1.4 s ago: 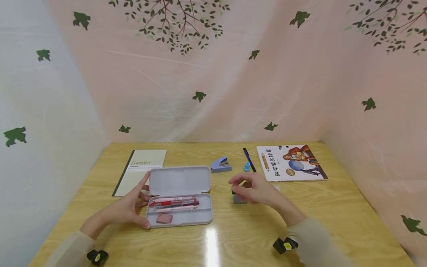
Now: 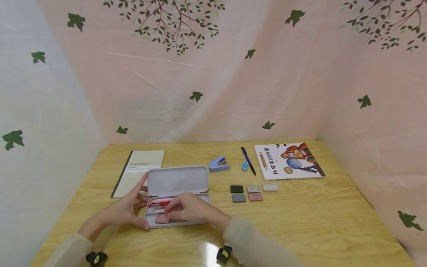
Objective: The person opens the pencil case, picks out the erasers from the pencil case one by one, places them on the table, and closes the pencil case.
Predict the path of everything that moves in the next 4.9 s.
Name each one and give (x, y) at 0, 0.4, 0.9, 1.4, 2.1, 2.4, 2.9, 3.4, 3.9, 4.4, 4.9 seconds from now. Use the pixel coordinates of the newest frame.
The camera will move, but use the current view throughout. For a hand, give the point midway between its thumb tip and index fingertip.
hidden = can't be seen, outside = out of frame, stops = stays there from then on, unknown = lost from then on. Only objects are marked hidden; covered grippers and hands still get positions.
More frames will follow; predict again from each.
pink eraser: (162, 219) (162, 219) (161, 220) (158, 221) (158, 221) (159, 221) (171, 211) (217, 193) (259, 194) (273, 197) (273, 197)
right hand: (167, 215) (168, 215) (168, 217) (164, 219) (163, 221) (162, 219) (178, 208) (225, 191) (265, 191) (277, 194) (276, 193)

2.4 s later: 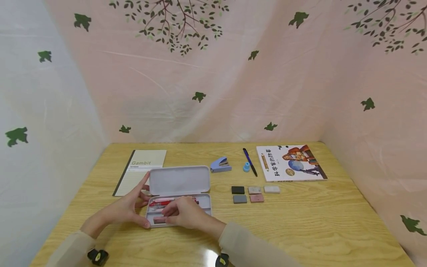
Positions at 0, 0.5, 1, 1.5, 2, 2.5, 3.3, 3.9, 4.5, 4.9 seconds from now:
pink eraser: (160, 220) (173, 210) (218, 193) (260, 195) (274, 199) stops
right hand: (164, 218) (179, 207) (226, 192) (266, 192) (278, 195) (278, 194) (272, 184) (223, 179) (208, 180) (208, 180)

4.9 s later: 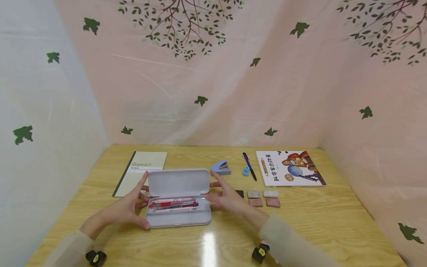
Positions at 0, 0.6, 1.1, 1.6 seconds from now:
left hand: (150, 195) (151, 207) (149, 204) (151, 207)
right hand: (208, 182) (209, 192) (210, 199) (209, 202)

